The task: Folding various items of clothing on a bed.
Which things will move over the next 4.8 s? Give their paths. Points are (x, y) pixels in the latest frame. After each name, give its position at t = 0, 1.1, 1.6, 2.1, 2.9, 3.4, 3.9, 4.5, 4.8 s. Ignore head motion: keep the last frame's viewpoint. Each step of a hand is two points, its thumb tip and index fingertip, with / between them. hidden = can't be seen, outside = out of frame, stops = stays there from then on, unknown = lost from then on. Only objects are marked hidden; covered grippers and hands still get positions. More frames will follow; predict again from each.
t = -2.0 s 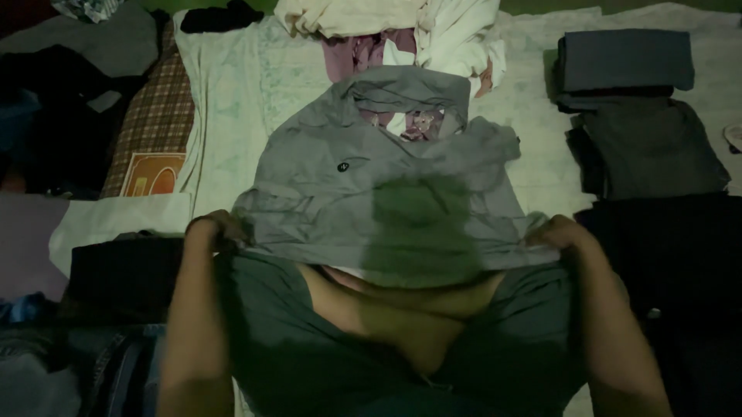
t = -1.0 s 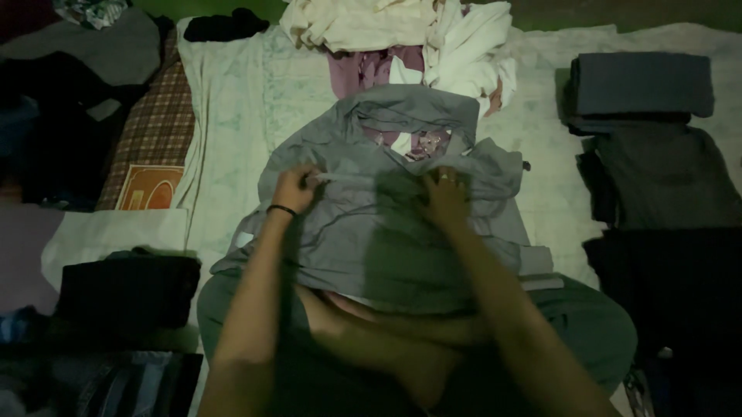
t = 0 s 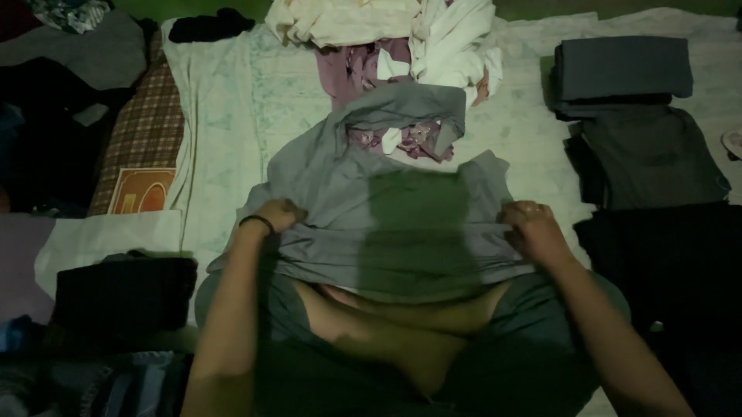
grey long-sleeved shirt: (380, 218) (368, 230) (366, 230) (368, 238) (362, 225) (368, 222) (370, 223) (371, 216) (378, 213)
mauve embellished garment: (365, 70) (365, 70) (353, 86) (414, 37) (435, 47) stops
left hand: (307, 211)/(294, 214) (340, 146)/(338, 134) (346, 203)/(351, 191) (341, 203)/(347, 192) (237, 127)/(236, 127) (230, 133)/(232, 138) (216, 147)/(230, 151) (219, 127)/(225, 130) (232, 107)/(232, 109)
right hand: (512, 234)/(503, 215) (430, 150)/(425, 141) (380, 119)/(403, 88) outside (474, 179)/(488, 179) (512, 180)/(514, 184) (501, 168)/(500, 170) (509, 141)/(514, 147) (511, 138)/(523, 147)

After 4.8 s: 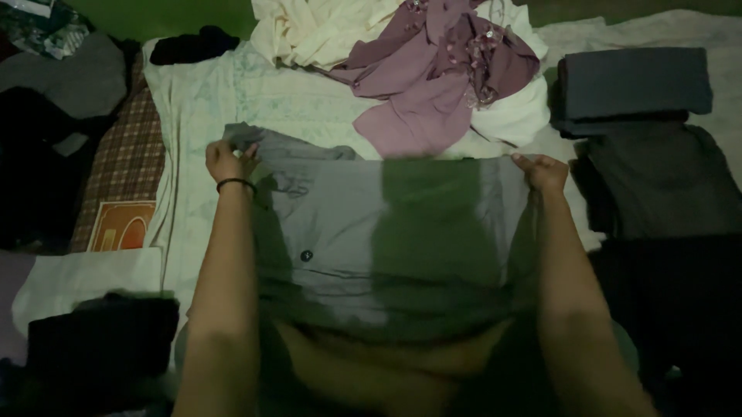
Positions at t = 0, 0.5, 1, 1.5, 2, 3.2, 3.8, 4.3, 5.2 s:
grey long-sleeved shirt: (380, 241) (383, 225) (382, 226) (377, 231) (387, 229) (383, 229) (388, 234) (390, 230) (386, 250)
left hand: (224, 139)/(224, 140) (243, 96)/(241, 99) (260, 173)/(235, 166) (255, 191)/(244, 193) (262, 225)/(242, 205) (238, 228)/(237, 223) (275, 179)/(263, 182) (268, 164)/(257, 161) (247, 232)/(248, 227)
right hand: (516, 156)/(529, 165) (518, 141)/(527, 143) (510, 164)/(525, 161) (509, 160)/(525, 152) (348, 137)/(355, 120) (286, 140)/(274, 133) (484, 139)/(485, 127) (503, 148)/(500, 142) (531, 223)/(531, 213)

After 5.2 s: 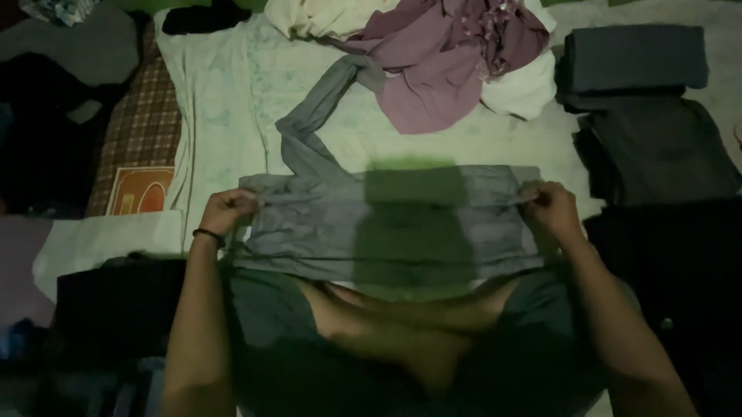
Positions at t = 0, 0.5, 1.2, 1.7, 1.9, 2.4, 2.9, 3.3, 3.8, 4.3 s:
grey long-sleeved shirt: (388, 222) (386, 231) (380, 239) (388, 240) (394, 242) (374, 246) (382, 241) (382, 235) (390, 235) (385, 248)
left hand: (255, 203)/(256, 198) (263, 234)/(257, 221) (243, 201)/(243, 191) (233, 190)/(239, 186) (248, 200)/(239, 187) (308, 163)/(298, 159) (360, 287)/(360, 259) (338, 200)/(344, 195) (332, 191)/(333, 186) (343, 194)/(346, 188)
right hand: (529, 199)/(528, 190) (522, 227)/(520, 215) (518, 182)/(533, 172) (536, 209)/(543, 214) (534, 223)/(543, 219) (513, 186)/(526, 181) (381, 159)/(364, 166) (382, 215)/(377, 206) (417, 182)/(421, 203) (411, 194)/(417, 194)

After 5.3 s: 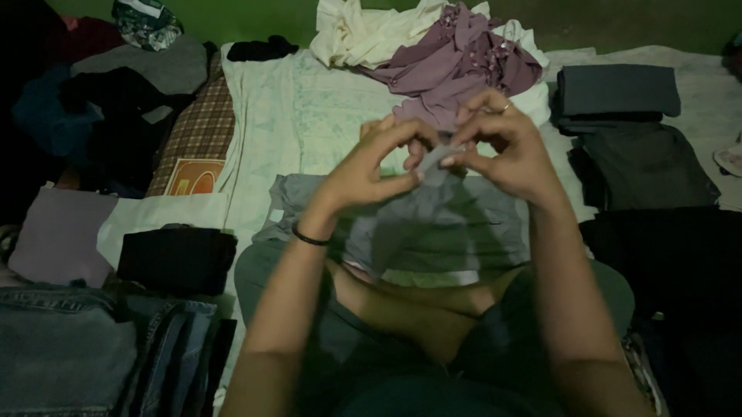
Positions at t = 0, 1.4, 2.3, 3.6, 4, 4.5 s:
grey long-sleeved shirt: (400, 220) (413, 217) (414, 222) (426, 230) (425, 229) (415, 235)
left hand: (417, 180)/(434, 141) (454, 125)/(451, 84) (346, 211)/(360, 193) (301, 205)/(306, 203) stops
right hand: (446, 163)/(454, 147) (479, 112)/(487, 105) (567, 165)/(579, 160) (592, 196)/(603, 204) (588, 190)/(596, 193) (565, 218)/(570, 219)

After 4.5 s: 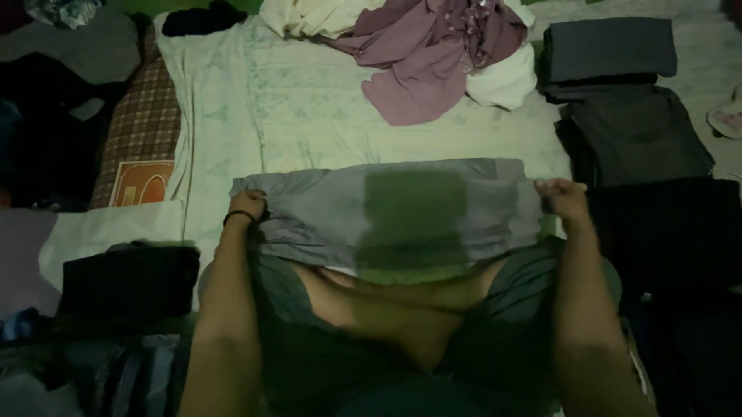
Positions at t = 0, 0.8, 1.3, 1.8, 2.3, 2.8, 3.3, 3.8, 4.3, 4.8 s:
grey long-sleeved shirt: (388, 215) (387, 214) (386, 215) (386, 216) (384, 211) (438, 205) stops
left hand: (263, 200)/(266, 194) (257, 200)/(249, 200) (233, 195)/(230, 208) (239, 196)/(228, 208) (239, 194)/(235, 207) (271, 179)/(263, 177) (276, 170)/(289, 165) (274, 160)/(274, 160) (269, 201)/(268, 204) (287, 235)/(288, 238)
right hand: (539, 183)/(544, 183) (530, 187)/(540, 199) (515, 196)/(531, 200) (515, 193)/(532, 201) (513, 188)/(515, 185) (580, 183)/(601, 190) (564, 184)/(586, 182) (565, 183)/(594, 184) (566, 180)/(591, 181) (570, 179)/(594, 182)

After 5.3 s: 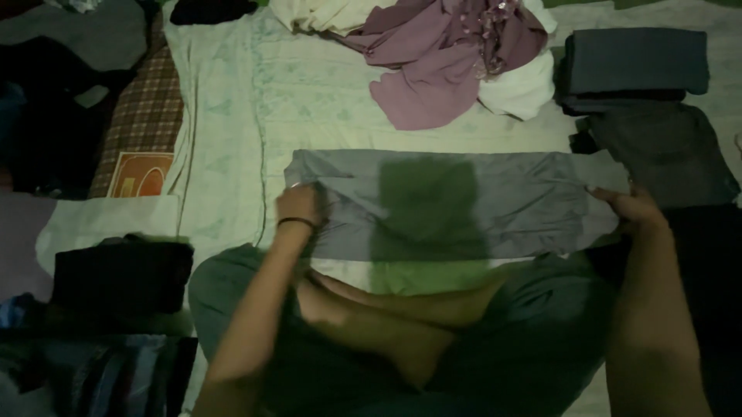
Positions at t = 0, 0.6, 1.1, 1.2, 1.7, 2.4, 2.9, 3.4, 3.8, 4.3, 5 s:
grey long-sleeved shirt: (450, 205) (442, 207) (406, 207) (402, 207) (389, 199) (391, 199) (391, 198) (393, 199) (395, 205) (400, 205) (403, 201)
left hand: (328, 208)/(317, 201) (479, 204)/(480, 184) (468, 193)/(462, 174) (450, 188)/(450, 177) (425, 188)/(413, 183) (417, 193)/(404, 179) (418, 191)/(402, 169) (379, 183)/(359, 158) (346, 171)/(329, 147) (299, 159)/(305, 148) (301, 137)/(303, 143)
right hand: (591, 189)/(617, 182) (589, 182)/(604, 177) (487, 181)/(502, 169) (461, 182)/(478, 171) (485, 174)/(485, 165) (483, 148)/(484, 149) (448, 182)/(457, 158) (417, 203)/(431, 167) (408, 212)/(418, 178) stops

